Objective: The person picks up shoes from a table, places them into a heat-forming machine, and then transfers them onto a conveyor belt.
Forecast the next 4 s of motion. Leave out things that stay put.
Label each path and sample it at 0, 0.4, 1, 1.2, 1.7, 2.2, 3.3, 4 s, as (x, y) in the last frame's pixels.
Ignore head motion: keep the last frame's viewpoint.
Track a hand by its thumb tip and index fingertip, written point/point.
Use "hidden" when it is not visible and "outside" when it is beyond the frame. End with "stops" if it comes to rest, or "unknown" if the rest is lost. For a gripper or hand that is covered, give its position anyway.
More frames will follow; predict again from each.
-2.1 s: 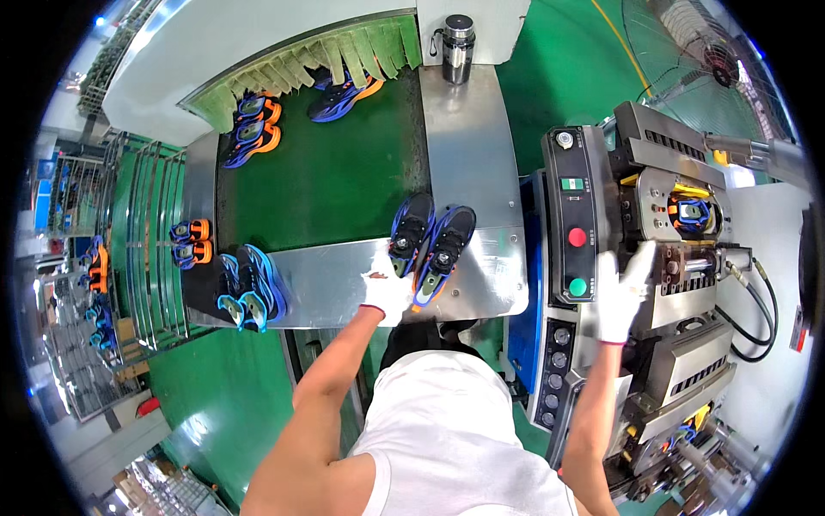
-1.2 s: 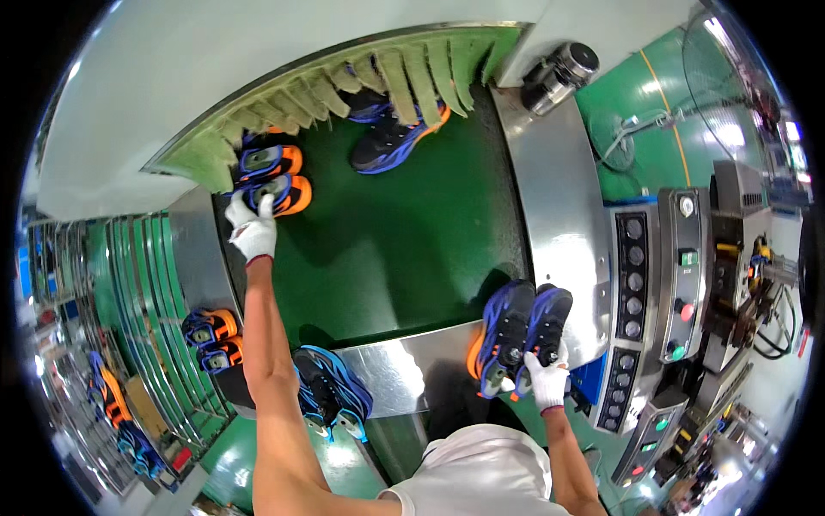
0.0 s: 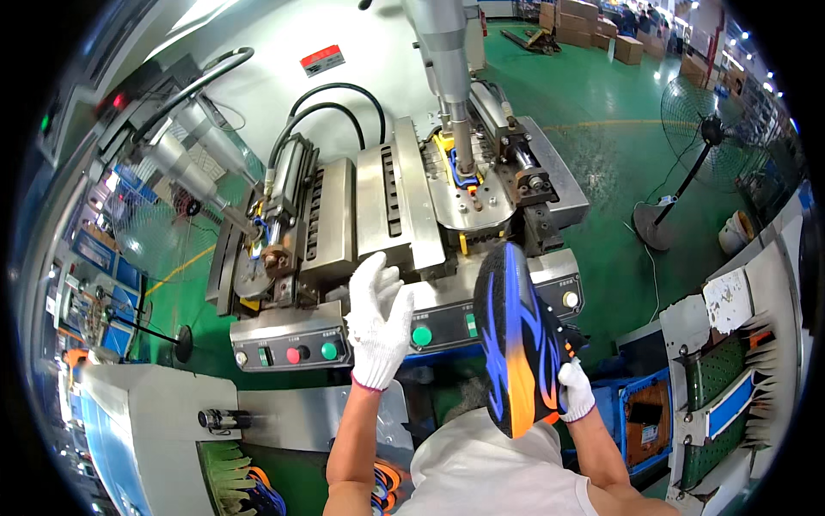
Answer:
black, blue and orange sneaker: (522, 338) (559, 311) (547, 297) (545, 298) (562, 302) (572, 341) (489, 191) (516, 153)
black, blue and orange sneaker: (462, 168) (462, 168) (462, 168) (462, 168) (462, 168) (463, 196) (380, 442) (373, 436)
left hand: (403, 295)/(380, 259) (452, 269)/(428, 235) (413, 293)/(393, 268) (427, 272)/(406, 245) (467, 199)/(443, 187) (467, 199)/(453, 196) (394, 451)/(368, 456) (395, 472)/(362, 471)
right hand: (552, 367)/(540, 341) (582, 353)/(573, 329) (571, 341)/(559, 328) (566, 337)/(559, 328) (568, 342)/(568, 341) (573, 385)/(586, 362) (467, 197)/(475, 198) (432, 383)/(414, 344)

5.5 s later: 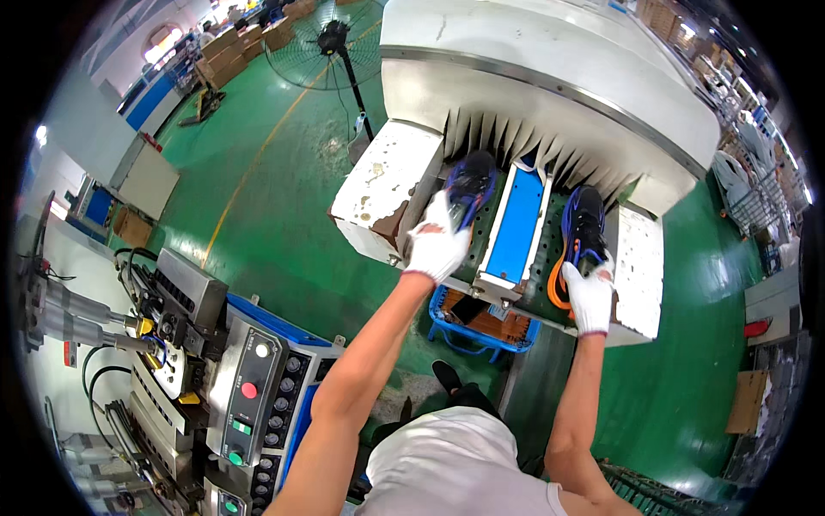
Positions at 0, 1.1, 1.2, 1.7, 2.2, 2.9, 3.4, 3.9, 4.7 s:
black, blue and orange sneaker: outside outside outside outside outside (201, 442) (160, 474) (171, 425) (158, 470)
black, blue and orange sneaker: (159, 473) (159, 473) (159, 473) (159, 473) (159, 473) (169, 459) outside outside outside
left hand: (463, 230)/(434, 190) outside outside outside outside (164, 457)/(162, 469) outside outside outside
right hand: (568, 264)/(595, 266) (375, 385)/(367, 368) (380, 382)/(371, 363) outside outside/(258, 514) (222, 445)/(218, 428) (159, 465)/(157, 462) (177, 438)/(179, 440) (291, 504)/(264, 503)

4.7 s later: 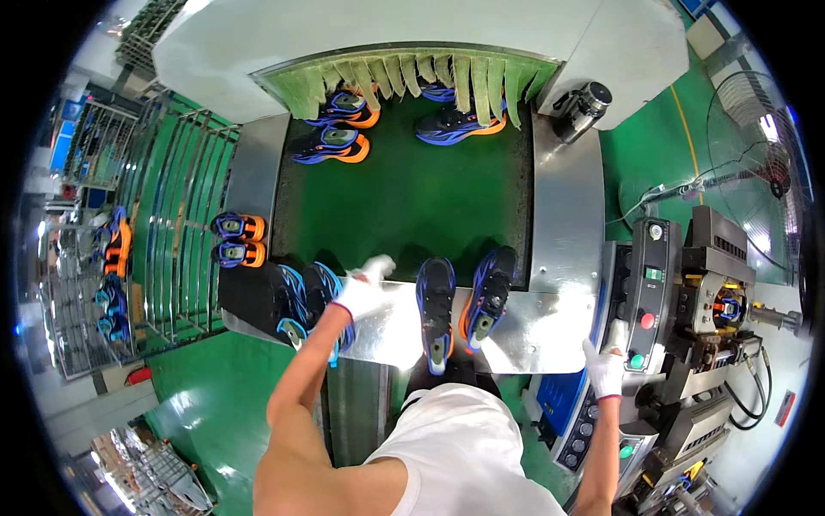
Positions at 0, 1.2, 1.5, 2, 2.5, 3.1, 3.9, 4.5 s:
black, blue and orange sneaker: (676, 485) (676, 485) (676, 485) (676, 485) (661, 453) (664, 483) (527, 331) (540, 342)
black, blue and orange sneaker: (331, 147) (543, 335) (630, 434) (578, 513) outside outside (656, 456) (664, 476)
left hand: (400, 293)/(387, 263) (563, 292)/(556, 292) (621, 478)/(626, 474) (663, 487)/(676, 471) (658, 453)/(669, 437) (660, 474)/(662, 466) (517, 350)/(497, 321) (509, 368)/(510, 341)
right hand: (584, 344)/(618, 322) (538, 399)/(584, 371) (591, 456)/(609, 446) outside outside outside (661, 454)/(660, 457) (584, 417)/(621, 410)

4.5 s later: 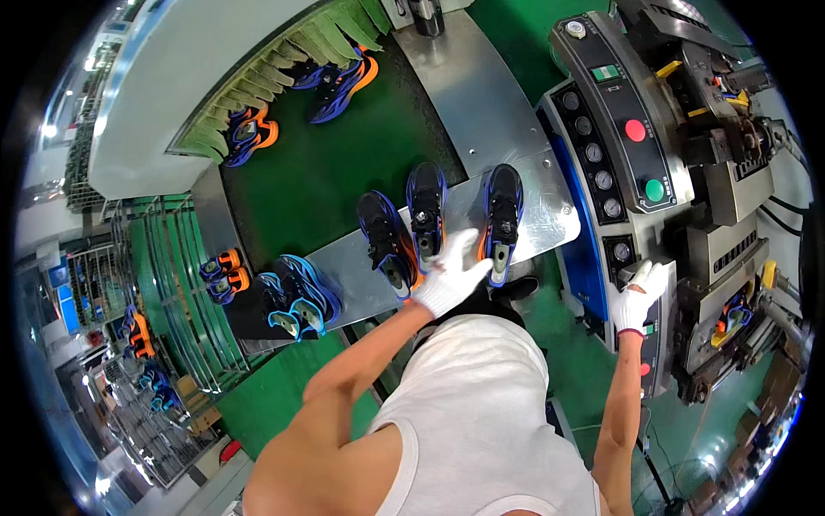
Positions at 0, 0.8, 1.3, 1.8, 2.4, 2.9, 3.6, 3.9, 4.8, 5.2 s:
black, blue and orange sneaker: (427, 213) (427, 213) hidden hidden hidden (425, 219) (429, 210) (449, 154) (487, 115) (487, 115)
black, blue and orange sneaker: (500, 219) (527, 263) (550, 474) outside outside hidden hidden hidden hidden hidden
black, blue and orange sneaker: (388, 241) (386, 225) (580, 451) outside outside hidden hidden hidden hidden hidden
black, blue and orange sneaker: (251, 139) (251, 139) (251, 139) (251, 139) (251, 139) (251, 139) (251, 139) (251, 139) (251, 139) (268, 164)
left hand: (482, 261)/(467, 233) (369, 201)/(368, 197) (569, 450)/(582, 450) outside outside (402, 234)/(392, 210) (418, 148)/(423, 175) (435, 84)/(443, 116) (285, 97)/(268, 91) (247, 160)/(243, 169)
right hand: (610, 284)/(646, 259) (534, 275)/(543, 259) (529, 486)/(538, 476) outside outside outside (545, 300)/(579, 283) (554, 292)/(588, 274) (548, 417)/(565, 414) (560, 311)/(577, 296)

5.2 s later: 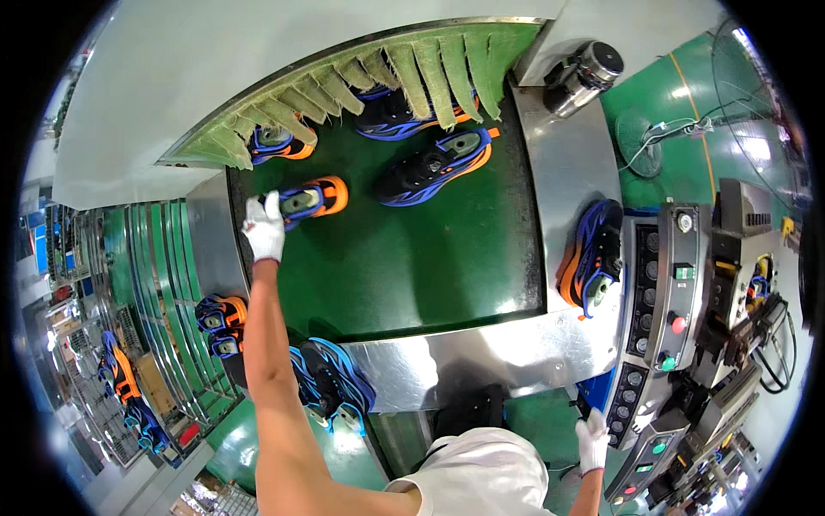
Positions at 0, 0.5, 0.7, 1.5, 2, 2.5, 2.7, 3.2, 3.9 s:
black, blue and orange sneaker: (758, 277) (758, 277) (758, 277) (745, 260) (767, 310) (472, 345) (472, 345) (461, 338) (472, 378)
black, blue and orange sneaker: (300, 203) (587, 393) (653, 412) (657, 425) (734, 391) (743, 271) (744, 277) (756, 291) (766, 307)
left hand: (274, 194)/(264, 199) (604, 371)/(594, 365) (666, 422)/(671, 417) (740, 273)/(749, 243) (761, 318)/(777, 282) (470, 364)/(439, 354) (479, 363)/(455, 354) (480, 360)/(449, 351) (448, 307)/(464, 337)
right hand: (578, 427)/(592, 413) (567, 424)/(602, 386) (626, 429)/(642, 405) (640, 461)/(647, 439) (715, 408)/(717, 394) (742, 250)/(742, 253) (739, 257)/(737, 260) (757, 265)/(759, 259) (582, 321)/(612, 296)

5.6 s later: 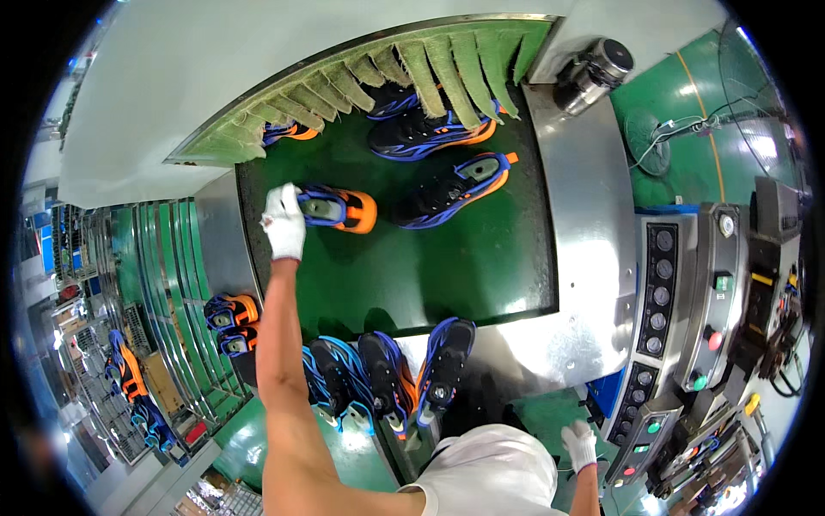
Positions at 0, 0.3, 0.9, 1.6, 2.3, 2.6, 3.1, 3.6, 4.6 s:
black, blue and orange sneaker: (708, 450) (708, 450) (708, 450) (706, 430) (617, 410) (604, 343) (583, 354) stops
black, blue and orange sneaker: (329, 209) (436, 315) (637, 498) (612, 504) (703, 416) (694, 435) (700, 439) stops
black, blue and orange sneaker: (454, 190) (454, 190) (454, 190) (454, 190) (454, 190) (454, 190) (454, 190) (466, 241) (697, 439)
left hand: (288, 187)/(292, 190) (374, 246)/(393, 255) (680, 493)/(689, 489) (710, 429)/(711, 419) (602, 418)/(615, 383) (585, 360)/(587, 331) (551, 267)/(517, 229) (458, 236)/(452, 221) (742, 372)/(756, 349)
right hand: (564, 433)/(571, 424) (569, 412)/(583, 384) (637, 497)/(650, 480) outside/(596, 513) (706, 415)/(703, 419) (706, 420)/(707, 418) (631, 415)/(664, 409) (583, 435)/(610, 425) (687, 456)/(690, 434)

